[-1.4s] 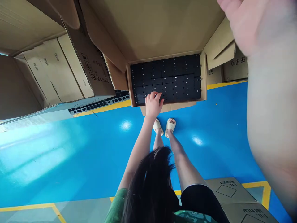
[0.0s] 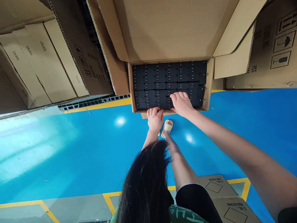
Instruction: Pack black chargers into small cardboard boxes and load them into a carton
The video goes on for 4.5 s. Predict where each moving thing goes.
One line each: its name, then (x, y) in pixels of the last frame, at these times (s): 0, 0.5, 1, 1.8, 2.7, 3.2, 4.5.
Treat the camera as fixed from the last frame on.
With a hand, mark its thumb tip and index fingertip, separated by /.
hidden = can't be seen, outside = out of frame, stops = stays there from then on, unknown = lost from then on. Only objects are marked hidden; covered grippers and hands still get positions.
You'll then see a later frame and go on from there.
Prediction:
black charger: (171, 100) (175, 101) (172, 115) (186, 102) (168, 98) (169, 93) hidden
black charger: (171, 106) (174, 107) (172, 127) (163, 114) (164, 109) (170, 104) hidden
black charger: hidden hidden hidden hidden (186, 71) (186, 71) (194, 87)
black charger: hidden hidden hidden hidden (184, 78) (184, 78) (186, 99)
left hand: (161, 113)/(163, 110) (168, 112)/(163, 108) (176, 131)/(173, 117) (174, 121)/(160, 103) (169, 107)/(166, 106) (174, 102)/(171, 101) (196, 96)/(187, 89)
right hand: (173, 106)/(171, 98) (174, 109)/(174, 98) (178, 131)/(172, 120) (184, 108)/(185, 97) (173, 99)/(169, 98) (185, 81)/(186, 71) (189, 107)/(189, 86)

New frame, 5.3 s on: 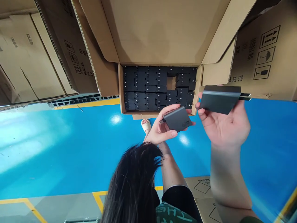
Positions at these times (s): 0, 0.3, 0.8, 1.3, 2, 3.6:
black charger: (220, 100) (190, 84) (172, 78) (172, 76) hidden hidden
black charger: (177, 119) (165, 108) (157, 105) (168, 105) (173, 80) (173, 76)
left hand: (182, 132)/(176, 108) (177, 111)/(164, 98) (166, 102)/(157, 100) (176, 104)/(168, 107) (166, 113)/(165, 114) (102, 18)/outside
right hand: (207, 113)/(208, 86) (184, 89)/(188, 77) (167, 77)/(169, 75) (173, 108)/(168, 101) (174, 84)/(172, 76) unknown

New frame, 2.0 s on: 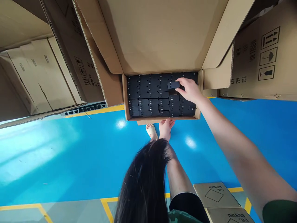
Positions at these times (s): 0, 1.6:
left hand: (169, 118)/(169, 119) (106, 38)/(88, 22)

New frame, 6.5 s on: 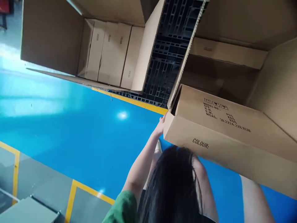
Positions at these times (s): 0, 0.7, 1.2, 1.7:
small cardboard box of chargers: hidden (211, 127) (207, 127) (200, 123)

